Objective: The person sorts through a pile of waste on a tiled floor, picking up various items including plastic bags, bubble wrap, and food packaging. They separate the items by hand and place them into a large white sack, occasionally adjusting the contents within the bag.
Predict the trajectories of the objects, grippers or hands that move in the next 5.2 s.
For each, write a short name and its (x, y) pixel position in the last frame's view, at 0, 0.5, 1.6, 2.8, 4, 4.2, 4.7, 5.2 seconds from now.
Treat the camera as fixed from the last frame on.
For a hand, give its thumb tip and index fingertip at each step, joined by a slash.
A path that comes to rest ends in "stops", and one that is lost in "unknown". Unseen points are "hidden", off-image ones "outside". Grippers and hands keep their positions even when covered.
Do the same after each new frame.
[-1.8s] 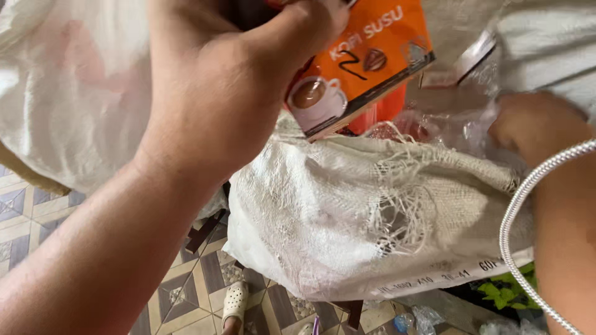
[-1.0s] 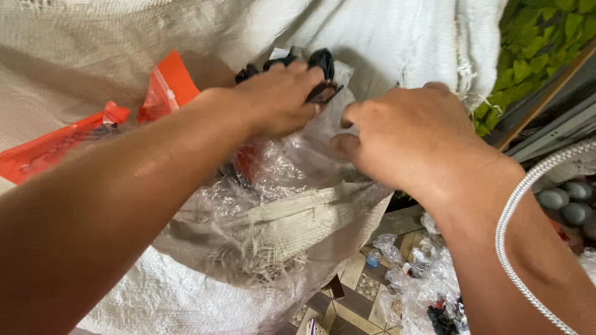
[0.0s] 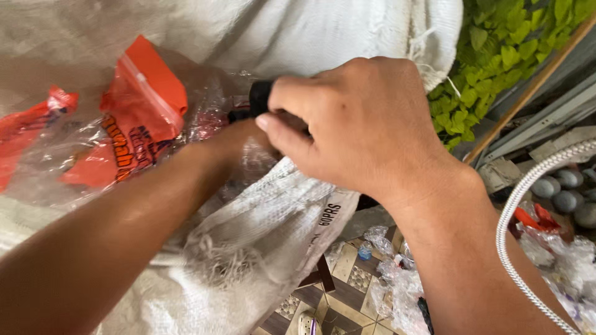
large white woven sack with printed label: (251, 219) (215, 256) (227, 230) (279, 235) (279, 235) (279, 235) (279, 235) hidden
crumpled clear plastic bag: (247, 163) (224, 175) (224, 175) hidden hidden hidden hidden hidden
left hand: (310, 144)/(320, 116) (131, 250)/(138, 218) (137, 313)/(136, 283) outside outside outside outside outside
right hand: (261, 118)/(284, 115) (274, 182)/(277, 157) (278, 242)/(267, 205) outside outside outside outside outside

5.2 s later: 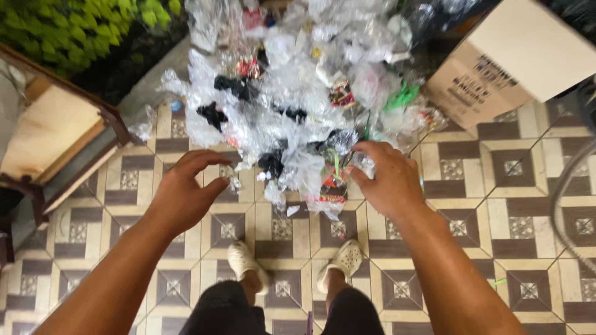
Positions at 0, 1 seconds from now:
bubble wrap with red fragile tape: (305, 175) (339, 182)
left hand: (226, 181)/(227, 162) (300, 190)/(301, 181)
right hand: (350, 169)/(358, 149) (355, 221)/(350, 216)

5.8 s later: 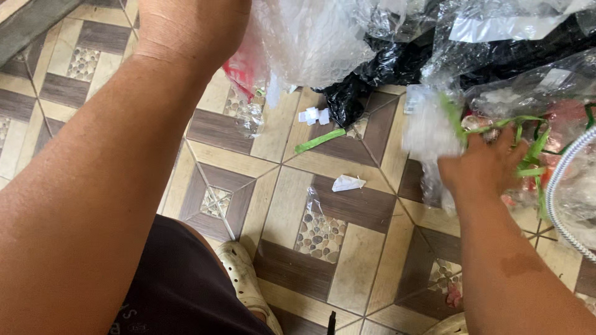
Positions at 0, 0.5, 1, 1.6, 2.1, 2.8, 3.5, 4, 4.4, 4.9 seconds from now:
bunch of coffee wrappers, clear plastic and green ribbon: (466, 130) (419, 168) (390, 66) hidden hidden hidden hidden hidden hidden hidden
right hand: (443, 162)/(462, 139) (422, 183)/(413, 169) (395, 94)/(395, 78) outside unknown

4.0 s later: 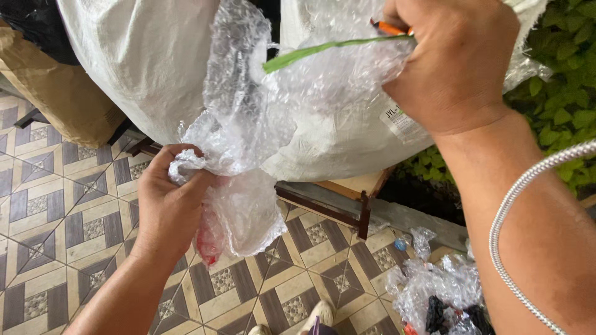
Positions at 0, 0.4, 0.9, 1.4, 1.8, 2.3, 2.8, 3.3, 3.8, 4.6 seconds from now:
large white woven sack with printed label: (349, 126) (349, 126) (349, 126) (349, 126) (349, 126) (399, 52) (451, 12) stops
bubble wrap with red fragile tape: (233, 154) (247, 114) (269, 73) (276, 56) (318, 47) (316, 60) (274, 35) (226, 60) (321, 46) (363, 25)
bunch of coffee wrappers, clear plastic and green ribbon: (354, 51) (398, 12) outside outside outside outside stops
left hand: (212, 171)/(206, 152) (220, 120)/(213, 107) (235, 76)/(228, 63) (239, 41)/(245, 34) (326, 23)/outside (322, 35)/(343, 8) outside (222, 39)/(234, 37) (295, 19)/(298, 20) outside

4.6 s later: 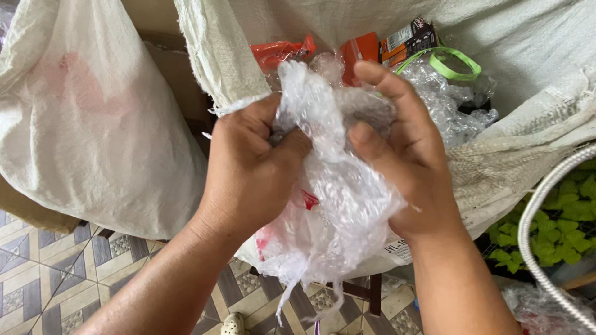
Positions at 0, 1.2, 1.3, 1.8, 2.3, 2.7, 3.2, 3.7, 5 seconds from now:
bubble wrap with red fragile tape: (321, 186) (309, 150) (336, 149) (311, 146) (298, 140) (299, 142) (297, 141) (292, 140) (290, 152)
left hand: (308, 135)/(320, 124) (319, 113)/(321, 105) (333, 139)/(326, 97) (311, 145)/(303, 124) (291, 127)/(294, 112) (285, 116)/(293, 116) (294, 121)/(298, 105) (289, 102)/(297, 99) (299, 114)/(299, 106)
right hand: (348, 133)/(349, 97) (315, 125)/(325, 96) (341, 110)/(358, 91) (325, 112)/(329, 111) (317, 122)/(320, 94) (332, 118)/(342, 52) (320, 106)/(319, 93) (296, 107)/(315, 74) (316, 104)/(313, 93)

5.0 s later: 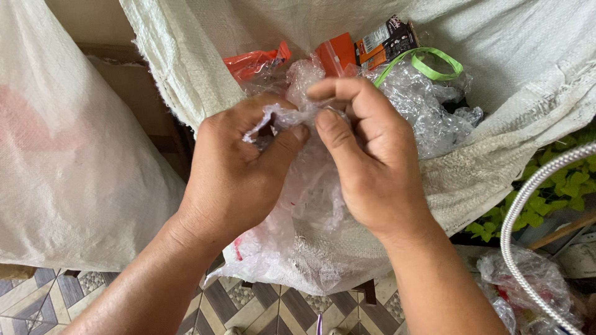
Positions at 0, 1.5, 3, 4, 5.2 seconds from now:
bubble wrap with red fragile tape: (298, 172) (334, 139) (266, 193) (291, 140) (278, 184)
left hand: (303, 130)/(300, 120) (315, 151)/(311, 131) (283, 141)/(274, 126) (255, 132)/(251, 99) (254, 124)/(257, 101)
right hand: (322, 118)/(316, 106) (361, 99)/(359, 72) (539, 19)/(562, 7) (321, 92)/(310, 90) (271, 120)/(277, 121)

